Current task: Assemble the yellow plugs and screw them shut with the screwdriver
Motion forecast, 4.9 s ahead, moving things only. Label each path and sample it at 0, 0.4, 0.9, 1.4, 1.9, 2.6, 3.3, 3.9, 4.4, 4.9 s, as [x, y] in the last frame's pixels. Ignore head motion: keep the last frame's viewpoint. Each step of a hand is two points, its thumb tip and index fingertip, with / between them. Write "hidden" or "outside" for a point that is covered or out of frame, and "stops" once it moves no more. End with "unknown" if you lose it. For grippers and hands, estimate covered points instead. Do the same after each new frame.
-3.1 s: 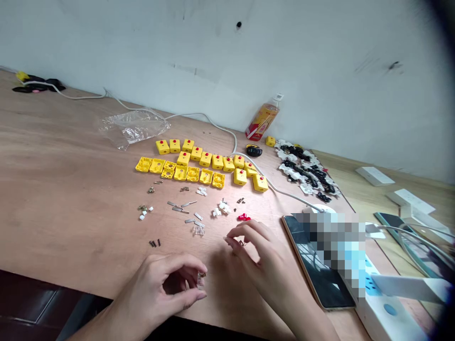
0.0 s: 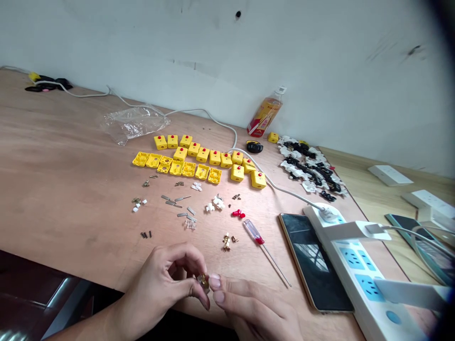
clear plastic switch base: [203, 283] [199, 285] [200, 281] [202, 284] [207, 275] [204, 276] [204, 276] [207, 279] [202, 281] [202, 281]
left hand: [207, 283]/[201, 281] [209, 287]/[197, 282] [210, 283]/[198, 280] [211, 285]/[200, 282] [196, 274]/[205, 277] [188, 268]/[192, 259] [171, 241]/[182, 235] [198, 272]/[205, 269] [147, 218]/[148, 204] [139, 207]/[133, 208]
right hand: [223, 298]/[210, 296] [218, 297]/[212, 298] [221, 292]/[214, 293] [217, 288]/[209, 280] [215, 281]/[209, 271] [221, 281]/[215, 271] [237, 259]/[230, 245] [238, 260]/[229, 255] [237, 267]/[226, 258] [235, 262]/[226, 249]

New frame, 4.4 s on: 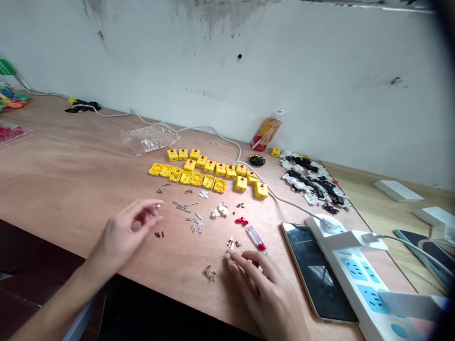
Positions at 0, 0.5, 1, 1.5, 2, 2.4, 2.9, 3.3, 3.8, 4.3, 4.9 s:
small white plastic plunger: [153, 208] [153, 208] [153, 210] [149, 214] [163, 253] [188, 280] [192, 283] [192, 293] [195, 283] [197, 274] [198, 265]
small black spring: [163, 234] [163, 234] [163, 234] [164, 234] [170, 252] [191, 285] hidden hidden hidden hidden hidden
left hand: [163, 218]/[164, 207] [156, 209]/[149, 210] [154, 212]/[152, 213] [151, 215]/[148, 215] [167, 251]/[161, 257] [191, 284]/[185, 287] [195, 289]/[187, 290] [196, 302]/[192, 295] [199, 288]/[207, 283] [195, 254]/[200, 269] [196, 264]/[205, 265]
right hand: [240, 265]/[230, 258] [238, 262]/[231, 251] [241, 262]/[233, 253] [165, 233]/[160, 235] [172, 250]/[170, 256] [199, 278]/[193, 291] [215, 295]/[196, 291] [204, 293]/[191, 306] [203, 277]/[195, 284] [253, 236]/[248, 234] [253, 223]/[248, 223]

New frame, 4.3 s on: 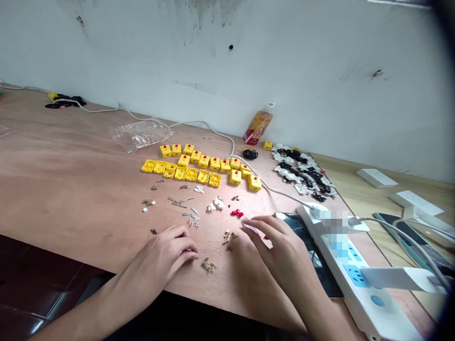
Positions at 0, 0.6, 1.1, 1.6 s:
left hand: [193, 248]/[198, 262] [194, 258]/[203, 258] [194, 259]/[201, 259] [211, 209]/[215, 209]
right hand: [248, 227]/[243, 225] [248, 214]/[243, 215] [246, 216]/[244, 216] [252, 227]/[249, 228]

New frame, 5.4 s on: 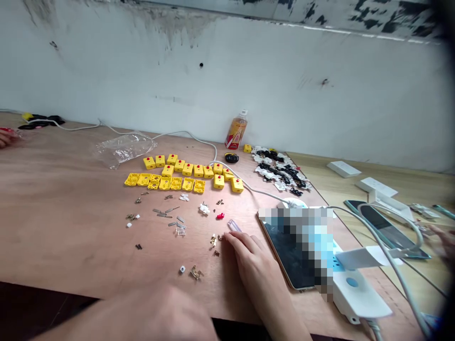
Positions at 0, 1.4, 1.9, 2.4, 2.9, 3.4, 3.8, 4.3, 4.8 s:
small white plastic plunger: [182, 269] [182, 269] [182, 269] [181, 268] [173, 278] [173, 292] [171, 295] [171, 291] [171, 287]
red push button: hidden hidden [170, 262] [167, 267] [172, 272] hidden hidden hidden hidden
white plastic button housing: hidden [210, 266] [170, 261] [167, 266] [170, 272] [170, 287] [171, 287] stops
left hand: outside [210, 268]/[215, 265] [176, 265]/[168, 271] [174, 269]/[172, 267] [173, 266]/[180, 257] [180, 290]/[186, 269] [183, 293]/[187, 272] [182, 294]/[190, 275] [177, 286]/[186, 269]
right hand: [239, 246]/[225, 234] [219, 271]/[209, 267] [235, 247]/[227, 240] [189, 271]/[184, 261] [185, 275]/[177, 274] [189, 287]/[176, 286] [190, 293]/[176, 292] [189, 292]/[178, 291] [189, 293]/[174, 289]

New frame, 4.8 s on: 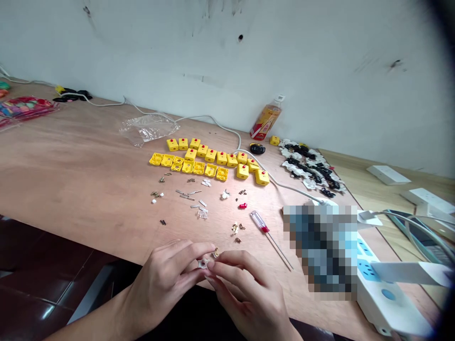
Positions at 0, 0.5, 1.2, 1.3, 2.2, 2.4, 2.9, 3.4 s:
clear plastic switch base: [215, 254] [215, 254] [210, 261] [211, 264] [209, 263] [207, 262] stops
small brass contact: [216, 254] [216, 254] hidden hidden [210, 263] hidden hidden hidden
left hand: [206, 264]/[214, 250] [211, 259]/[215, 250] [215, 260]/[222, 245] [215, 259]/[222, 241] [214, 263]/[221, 233] [213, 263]/[220, 232] [211, 264]/[221, 235] [206, 257]/[207, 260]
right hand: [216, 273]/[204, 266] [225, 262]/[222, 249] [217, 267]/[210, 261] [217, 264]/[206, 261] [213, 263]/[204, 255] [213, 264]/[207, 264] stops

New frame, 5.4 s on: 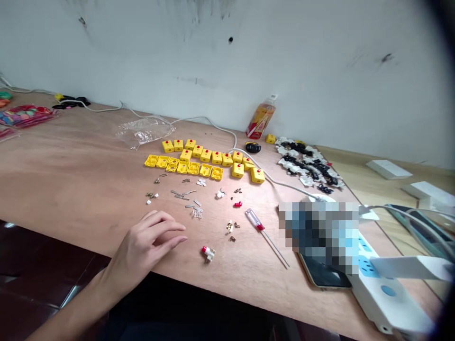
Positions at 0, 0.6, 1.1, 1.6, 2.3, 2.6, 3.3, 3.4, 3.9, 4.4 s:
clear plastic switch base: [210, 256] [210, 256] hidden hidden [231, 264] [234, 267] [226, 265] [225, 265] [220, 263] [213, 259]
red push button: [204, 249] [204, 249] [202, 251] hidden hidden hidden hidden hidden [222, 261] [216, 257]
white plastic button housing: [206, 251] [206, 251] [203, 253] [215, 256] [231, 261] [233, 259] [226, 260] [225, 260] [220, 261] [214, 257]
open yellow plug shell: [217, 173] [217, 173] [217, 173] [217, 173] [213, 196] [218, 263] [215, 262] [216, 262] [215, 262] [208, 256]
left hand: [181, 235]/[184, 232] [172, 228]/[178, 225] [136, 189]/[141, 189] [204, 176]/[209, 172] [208, 205]/[230, 195] [213, 283]/[223, 276] [213, 276]/[224, 271] [212, 277]/[225, 272] [204, 273]/[217, 270] [174, 205]/[186, 204]

